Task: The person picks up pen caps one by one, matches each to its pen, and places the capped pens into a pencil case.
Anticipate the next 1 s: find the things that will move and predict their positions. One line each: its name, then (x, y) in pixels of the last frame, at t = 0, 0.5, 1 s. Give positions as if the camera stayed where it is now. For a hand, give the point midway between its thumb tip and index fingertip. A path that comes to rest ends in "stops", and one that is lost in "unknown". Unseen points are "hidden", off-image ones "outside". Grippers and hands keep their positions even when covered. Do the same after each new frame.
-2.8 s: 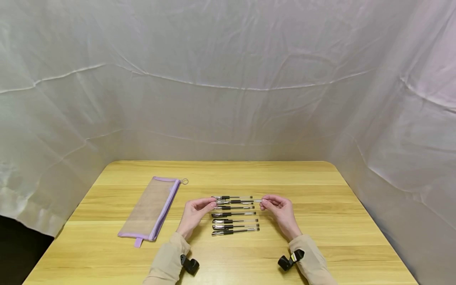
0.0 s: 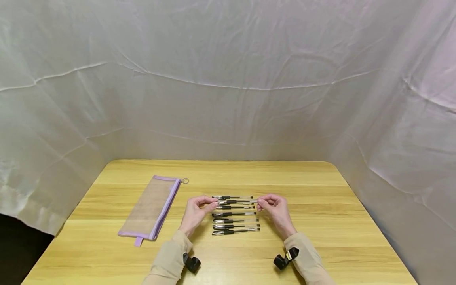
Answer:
clear pen cap with black clip: (222, 202) (220, 197) (218, 192)
clear pen with black grip: (239, 201) (237, 196) (234, 191)
left hand: (219, 204) (217, 198) (215, 193)
right hand: (258, 201) (256, 194) (254, 190)

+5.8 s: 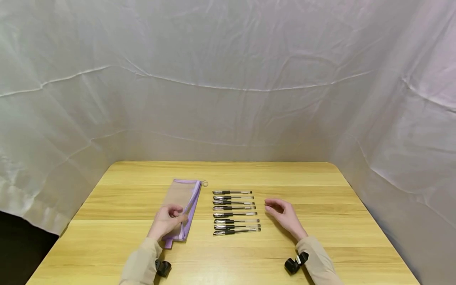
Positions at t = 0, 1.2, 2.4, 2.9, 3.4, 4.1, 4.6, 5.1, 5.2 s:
clear pen with black grip: (237, 232) (237, 232) (237, 232) (237, 232) (237, 232) (239, 227) (246, 213) (241, 210) (238, 210)
right hand: (267, 205) (267, 207) (251, 231) (251, 231) (251, 232) (252, 228) (248, 224) (238, 216) (235, 216)

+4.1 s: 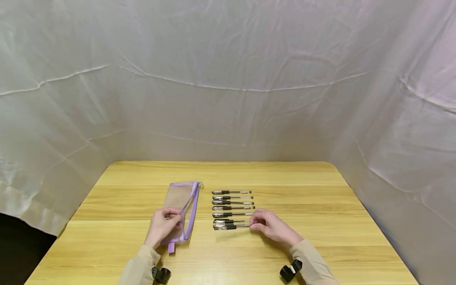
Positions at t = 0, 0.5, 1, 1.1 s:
clear pen with black grip: (238, 226) (245, 212) (240, 210) (237, 210)
right hand: (251, 228) (248, 224) (238, 216) (234, 216)

